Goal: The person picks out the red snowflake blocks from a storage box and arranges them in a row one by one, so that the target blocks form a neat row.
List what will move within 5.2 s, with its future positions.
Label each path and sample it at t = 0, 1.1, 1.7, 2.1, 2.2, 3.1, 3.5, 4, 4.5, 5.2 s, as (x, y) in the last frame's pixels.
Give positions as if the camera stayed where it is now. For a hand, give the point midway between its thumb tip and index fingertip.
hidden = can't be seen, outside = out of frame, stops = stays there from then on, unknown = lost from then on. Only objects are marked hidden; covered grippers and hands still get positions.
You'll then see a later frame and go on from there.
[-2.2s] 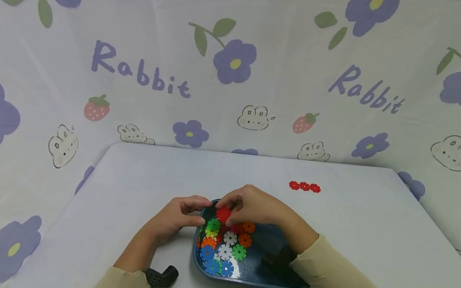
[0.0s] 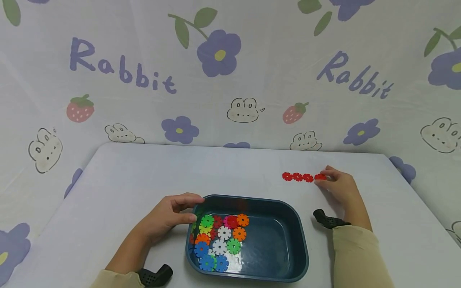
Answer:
right hand: (313, 172) (313, 173) (312, 162) (289, 148) (281, 150) (233, 195) (236, 211) (234, 220) (226, 224) (227, 212)

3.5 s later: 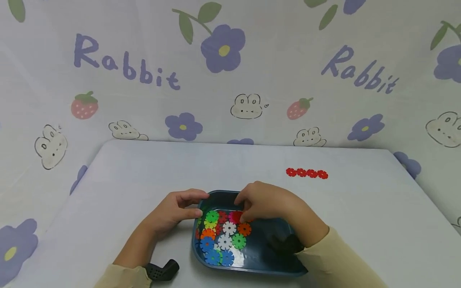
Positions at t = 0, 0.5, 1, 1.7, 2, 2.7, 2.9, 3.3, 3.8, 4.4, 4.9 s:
red snowflake block: (237, 217) hidden hidden (234, 210) (245, 201) (284, 170) (298, 161) (329, 162) (336, 172) stops
right hand: (241, 207) (239, 216) (231, 221) (232, 208) (244, 200) (280, 171) (292, 161) (321, 159) (328, 168) stops

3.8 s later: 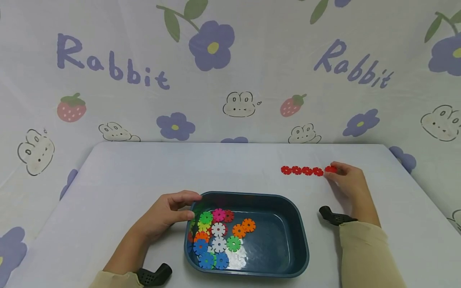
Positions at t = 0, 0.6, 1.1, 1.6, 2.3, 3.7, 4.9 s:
right hand: (323, 165) (324, 169) (323, 168) (322, 168) (317, 155) (227, 217) (208, 218)

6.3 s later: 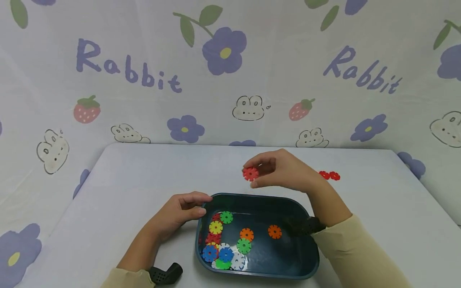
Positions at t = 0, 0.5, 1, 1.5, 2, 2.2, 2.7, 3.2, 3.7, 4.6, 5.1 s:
red snowflake block: (251, 174) (290, 154) (290, 170) (283, 172) stops
right hand: (250, 175) (285, 156) (285, 168) (280, 171) (281, 171) (281, 171) (284, 162) (259, 155) (220, 220) (221, 236) (217, 233)

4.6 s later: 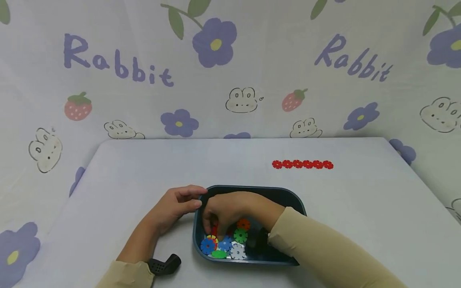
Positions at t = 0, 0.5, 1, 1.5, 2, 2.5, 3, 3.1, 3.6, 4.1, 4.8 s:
red snowflake block: (215, 230) (213, 232) (213, 225) (216, 209) (249, 154) (276, 156) (269, 164) stops
right hand: (218, 228) (214, 225) (215, 222) (218, 206) (249, 155) (274, 154) (266, 163) (266, 163) (267, 163) (267, 159) (261, 138)

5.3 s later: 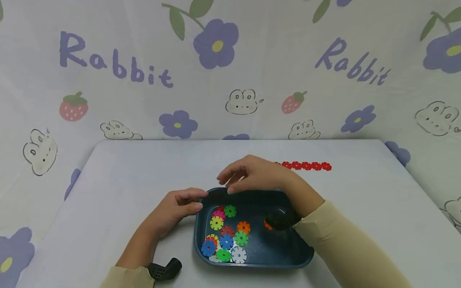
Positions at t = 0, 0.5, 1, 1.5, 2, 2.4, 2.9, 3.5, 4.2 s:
red snowflake block: (221, 209) (221, 209) (221, 219) (220, 229) (225, 212) (249, 187) (281, 164) (329, 147) (343, 162)
right hand: (228, 184) (228, 211) (226, 212) (226, 223) (230, 209) (247, 185) (280, 161) (322, 144) (335, 159)

